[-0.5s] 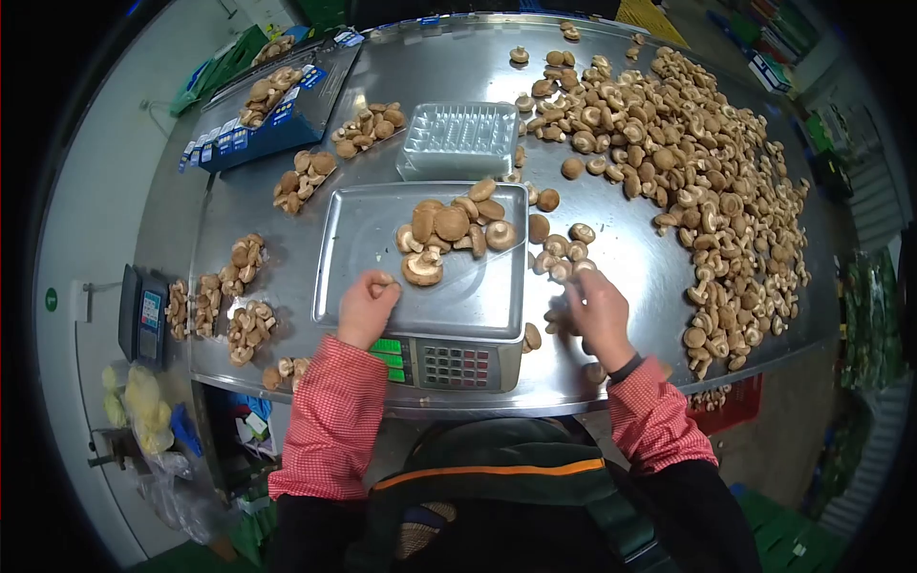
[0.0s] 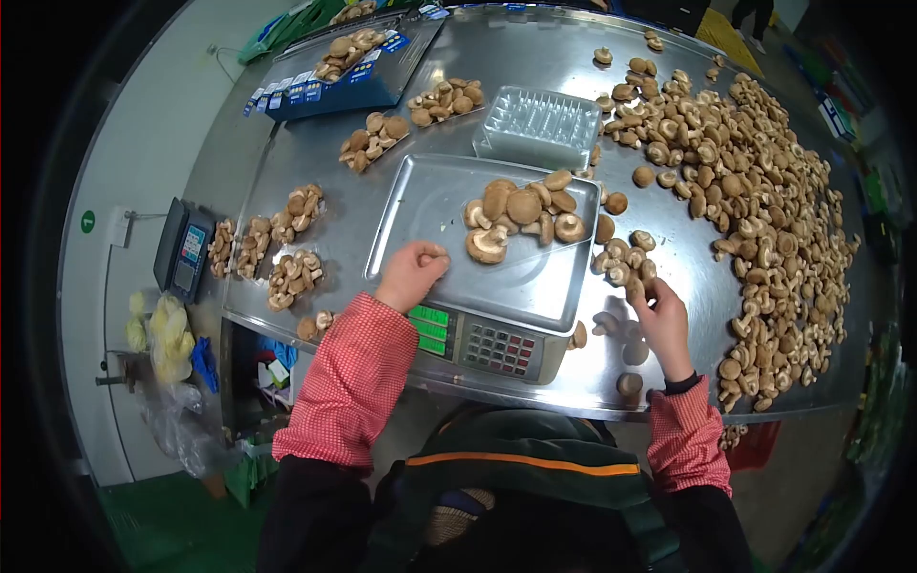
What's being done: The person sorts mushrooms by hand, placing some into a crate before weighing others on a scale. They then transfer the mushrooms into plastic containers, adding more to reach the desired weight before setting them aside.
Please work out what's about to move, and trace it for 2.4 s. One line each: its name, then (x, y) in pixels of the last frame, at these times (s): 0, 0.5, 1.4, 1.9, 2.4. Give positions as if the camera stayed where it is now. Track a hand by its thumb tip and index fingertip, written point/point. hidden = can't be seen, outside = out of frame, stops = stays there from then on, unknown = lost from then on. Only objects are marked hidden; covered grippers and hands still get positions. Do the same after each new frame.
clear plastic tray filled with mushrooms: (521, 216) (521, 214) (347, 143) (320, 140) (318, 136)
small brown mushroom: (635, 291) (513, 241) hidden hidden hidden
left hand: (446, 262)/(441, 257) (470, 257)/(461, 253) (327, 189)/(321, 178) (319, 165)/(312, 165) (331, 154)/(329, 158)
right hand: (635, 292)/(639, 294) (528, 252)/(525, 233) (551, 156)/(555, 153) (548, 157)/(549, 154) (547, 149)/(547, 147)

